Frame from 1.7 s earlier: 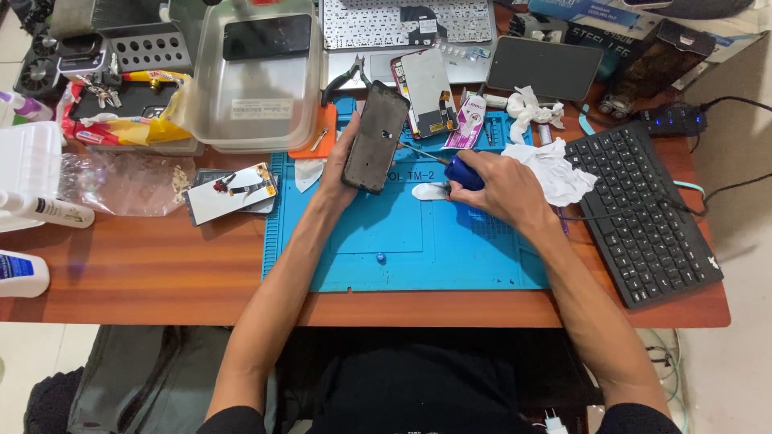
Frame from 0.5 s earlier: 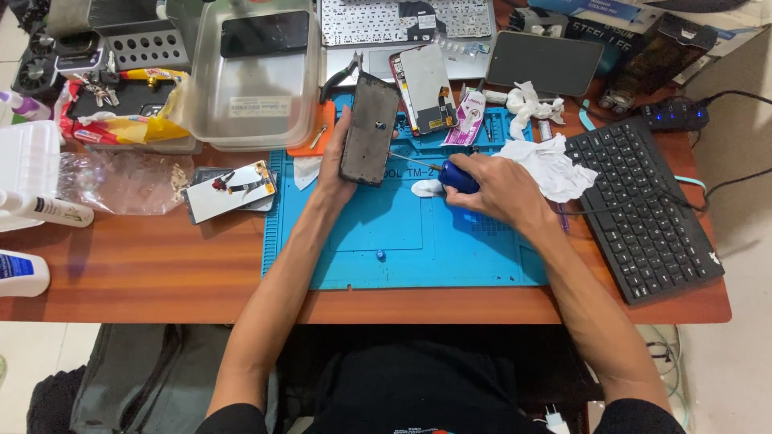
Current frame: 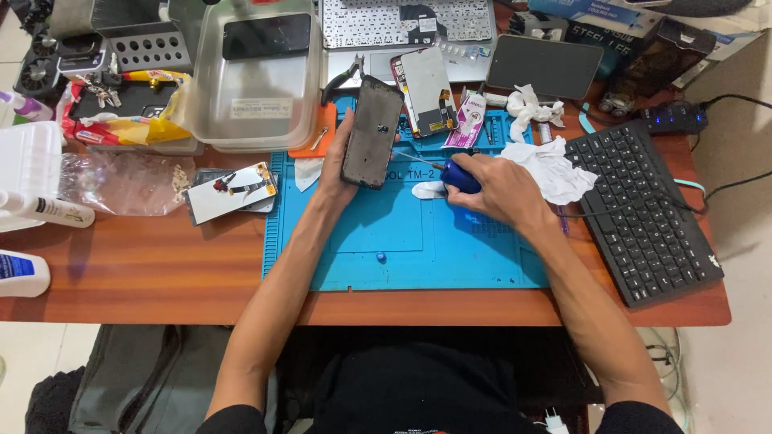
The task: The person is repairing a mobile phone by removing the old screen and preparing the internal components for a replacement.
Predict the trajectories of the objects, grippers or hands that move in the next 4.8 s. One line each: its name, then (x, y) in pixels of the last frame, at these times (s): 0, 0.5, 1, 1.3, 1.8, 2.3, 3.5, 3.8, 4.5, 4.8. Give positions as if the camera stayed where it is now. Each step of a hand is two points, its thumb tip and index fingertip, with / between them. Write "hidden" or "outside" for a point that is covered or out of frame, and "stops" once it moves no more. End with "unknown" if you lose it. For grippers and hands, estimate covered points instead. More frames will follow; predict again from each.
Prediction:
blue needle-tip bottle: (460, 177) (461, 175) (459, 178) (461, 169) (461, 172) (508, 134) (459, 177) stops
left hand: (346, 109)/(385, 113) (346, 110)/(385, 114) (331, 105)/(371, 103) (327, 100)/(374, 101) (341, 110)/(382, 114) (340, 106)/(380, 111) (350, 110)/(387, 119) stops
right hand: (441, 190)/(452, 164) (442, 186)/(453, 161) (441, 190)/(451, 164) (444, 182)/(455, 154) (443, 183)/(455, 158) (490, 136)/(511, 113) (440, 188)/(452, 161) stops

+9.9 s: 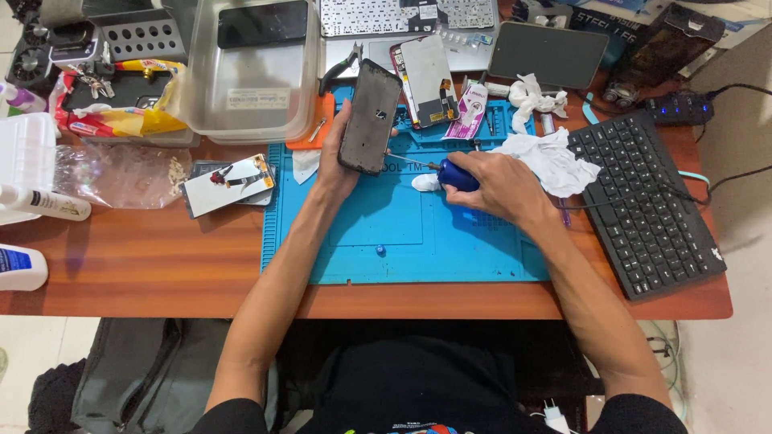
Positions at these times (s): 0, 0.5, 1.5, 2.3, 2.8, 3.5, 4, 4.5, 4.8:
black phone frame: (369, 117) (368, 117) (353, 99) (354, 101) (341, 88) (351, 94) stops
left hand: (344, 98)/(381, 108) (343, 99)/(381, 106) (374, 131)/(329, 79) (374, 129)/(340, 83) (347, 108)/(363, 94) (374, 120)/(350, 96) stops
right hand: (439, 188)/(448, 164) (437, 190)/(447, 165) (440, 184)/(453, 156) (431, 193)/(442, 165) (439, 175)/(452, 147) (441, 173)/(459, 147) (442, 175)/(458, 151) (441, 180)/(456, 156) (441, 182)/(455, 156)

